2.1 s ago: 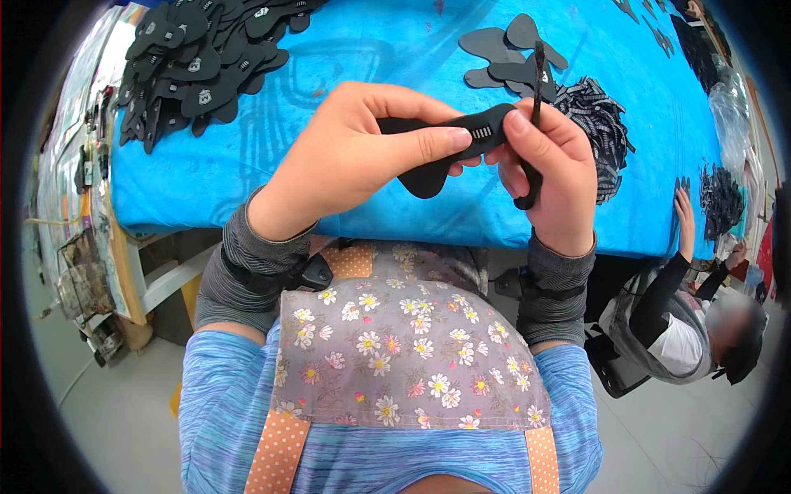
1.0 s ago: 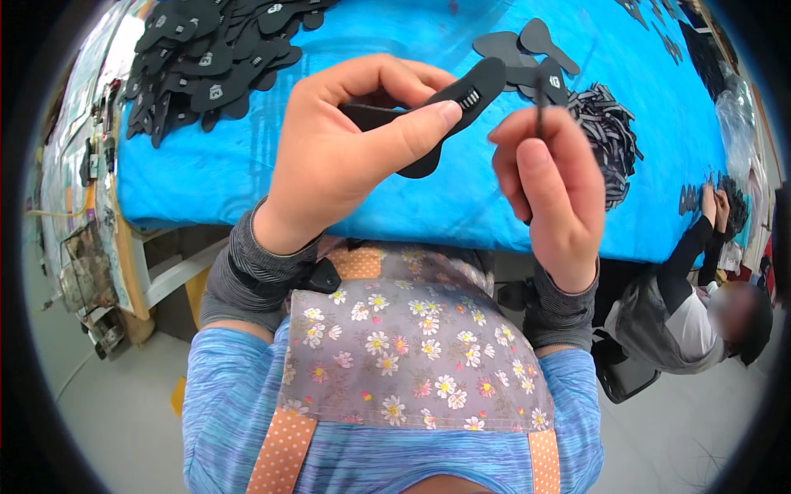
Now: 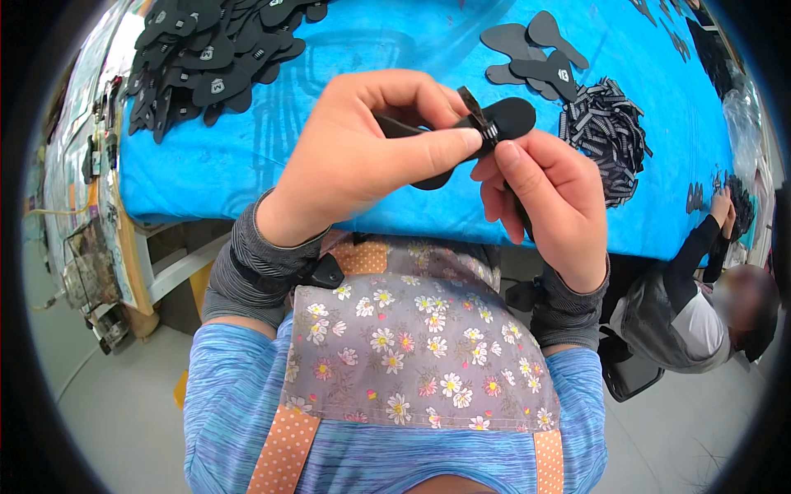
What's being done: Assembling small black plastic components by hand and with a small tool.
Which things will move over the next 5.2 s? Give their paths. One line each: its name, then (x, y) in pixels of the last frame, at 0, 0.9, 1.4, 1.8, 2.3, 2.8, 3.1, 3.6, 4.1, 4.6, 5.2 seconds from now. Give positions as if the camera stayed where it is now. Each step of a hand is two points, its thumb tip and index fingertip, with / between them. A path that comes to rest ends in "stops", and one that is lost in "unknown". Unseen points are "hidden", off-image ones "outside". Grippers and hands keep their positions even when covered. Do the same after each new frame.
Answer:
flat black plastic piece with striped insert: (457, 136) (441, 117) (439, 126) (461, 141) (460, 184) (460, 204) (458, 221) (460, 184) (447, 164) (432, 102) (435, 116)
black-handled screwdriver: (498, 151) (500, 129) (494, 136) (556, 131) (534, 146) (571, 155) (594, 215) (552, 147) (562, 126) (520, 140) (483, 132)
black strap with small camera and cable: (316, 269) (314, 267) (317, 270) (312, 269) (308, 272) (302, 279) (301, 283) (296, 274) (295, 283) (283, 271) (280, 277)
left hand: (460, 132)/(443, 130) (454, 115)/(438, 107) (451, 113)/(436, 112) (449, 146)/(431, 137) (465, 198)/(434, 176) (469, 206)/(438, 181) (476, 211)/(447, 182) (465, 197)/(434, 177) (458, 160)/(428, 153) (432, 96)/(410, 96) (432, 107)/(419, 109)
right hand: (504, 146)/(482, 170) (505, 142)/(483, 143) (486, 158)/(485, 149) (536, 132)/(516, 136) (522, 194)/(494, 178) (505, 216)/(501, 177) (503, 225)/(523, 194) (508, 199)/(495, 172) (541, 159)/(532, 131) (519, 155)/(511, 143) (484, 149)/(484, 138)

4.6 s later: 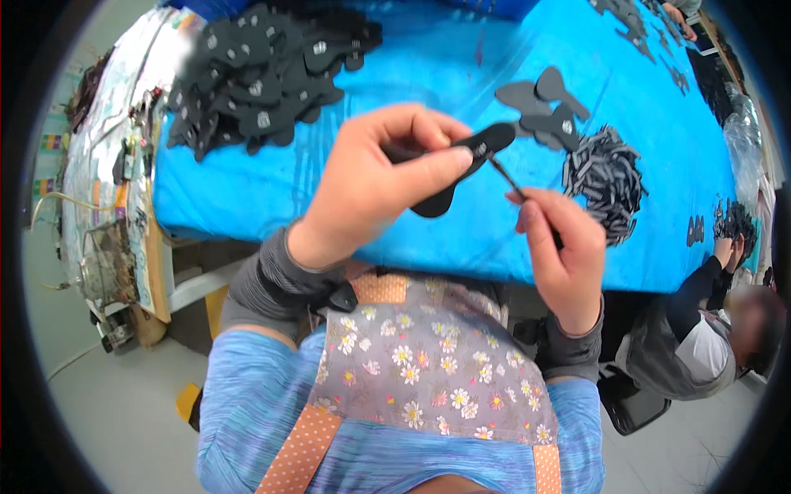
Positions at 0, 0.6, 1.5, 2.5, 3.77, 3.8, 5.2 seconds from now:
flat black plastic piece with striped insert: (452, 168) (454, 178) (551, 40) (532, 85) (521, 72) (521, 72) outside
black-handled screwdriver: (520, 195) (491, 190) (662, 131) (611, 16) (647, 39) (648, 39) (700, 54)
black strap with small camera and cable: (329, 294) (322, 300) (338, 247) (352, 209) (334, 208) (334, 207) (319, 204)
left hand: (453, 163)/(435, 162) (452, 171)/(441, 171) (553, 17)/(532, 16) (570, 44)/(565, 63) (570, 7)/(565, 69) (570, 7)/(564, 69) outside
right hand: (519, 208)/(514, 198) (491, 204)/(492, 194) (659, 136)/(650, 140) (586, 15)/(582, 36) (609, 53)/(599, 33) (610, 51)/(601, 33) (671, 45)/(658, 25)

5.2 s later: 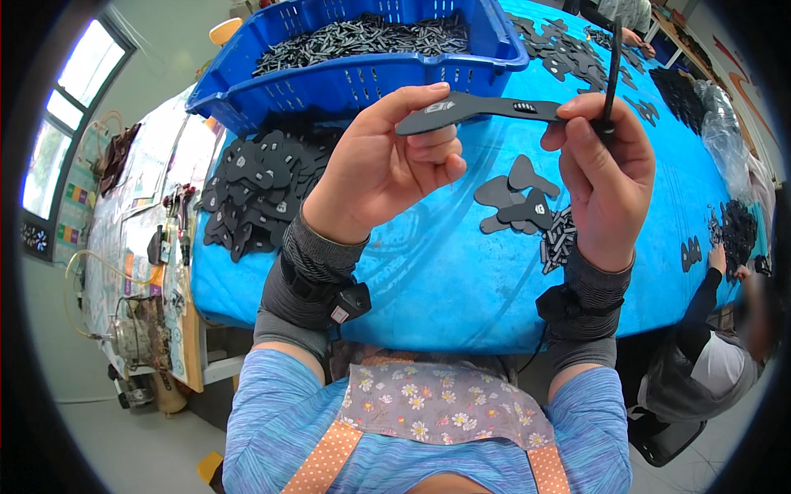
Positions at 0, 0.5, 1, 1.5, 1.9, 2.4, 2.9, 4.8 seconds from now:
flat black plastic piece with striped insert: (476, 109) (474, 111) (491, 149) (507, 155) (287, 139) hidden hidden hidden
black-handled screwdriver: (607, 114) (606, 112) (549, 106) (582, 115) (586, 115) (583, 124) (564, 130) (490, 242)
black strap with small camera and cable: (336, 299) (334, 299) (344, 288) (339, 290) (288, 248) (274, 266) (263, 262) (333, 224)
left hand: (434, 80)/(404, 126) (433, 81)/(405, 128) (464, 107)/(470, 127) (474, 132)/(454, 139) (273, 123)/(266, 111) (252, 81)/(260, 73) (208, 100)/(212, 92) (422, 129)/(414, 131)
right hand: (577, 122)/(567, 105) (576, 125)/(568, 108) (522, 122)/(530, 97) (555, 128)/(563, 115) (568, 125)/(572, 125) (570, 130)/(575, 130) (562, 137)/(567, 134) (350, 251)/(368, 229)

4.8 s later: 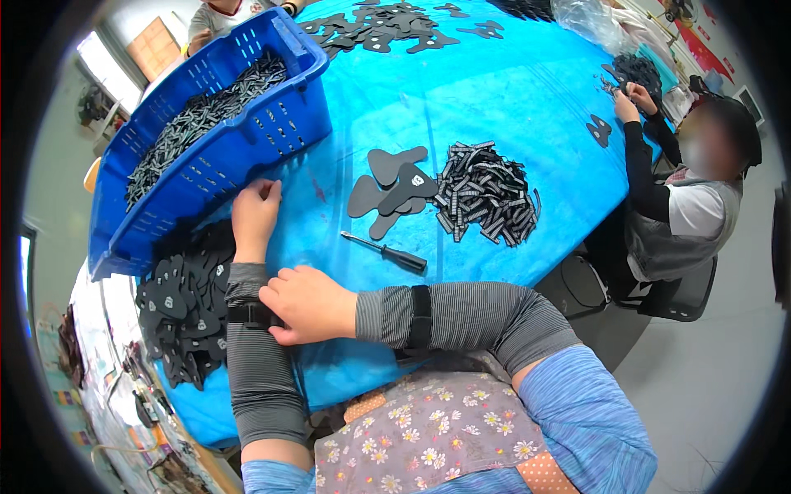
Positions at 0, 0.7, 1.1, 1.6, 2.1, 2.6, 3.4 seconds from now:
black strap with small camera and cable: (250, 314) (254, 295) (269, 294) (278, 246) (274, 250) (311, 247) (311, 247)
left hand: (277, 180)/(273, 186) (265, 181)/(266, 184) (272, 250)/(260, 229) (348, 300)/(293, 270) (280, 287)/(265, 256) (355, 274)/(330, 248) (435, 225)/(449, 191)
right hand: (276, 330)/(277, 302) (274, 303)/(274, 280) (279, 268)/(279, 255) (291, 261)/(291, 246) (391, 244)/(394, 223) (409, 187)/(424, 181) (391, 146)/(383, 139)

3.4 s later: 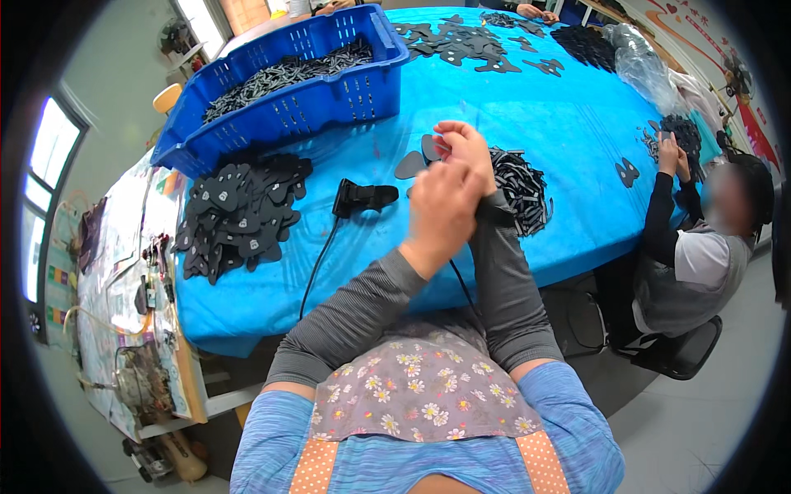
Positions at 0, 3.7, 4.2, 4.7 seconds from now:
left hand: (459, 193)/(474, 166) (546, 138)/(550, 137) (503, 81)/(506, 83) (311, 6)/(321, 16)
right hand: (440, 131)/(435, 125) (711, 381)/(700, 381) (627, 420)/(625, 423) outside

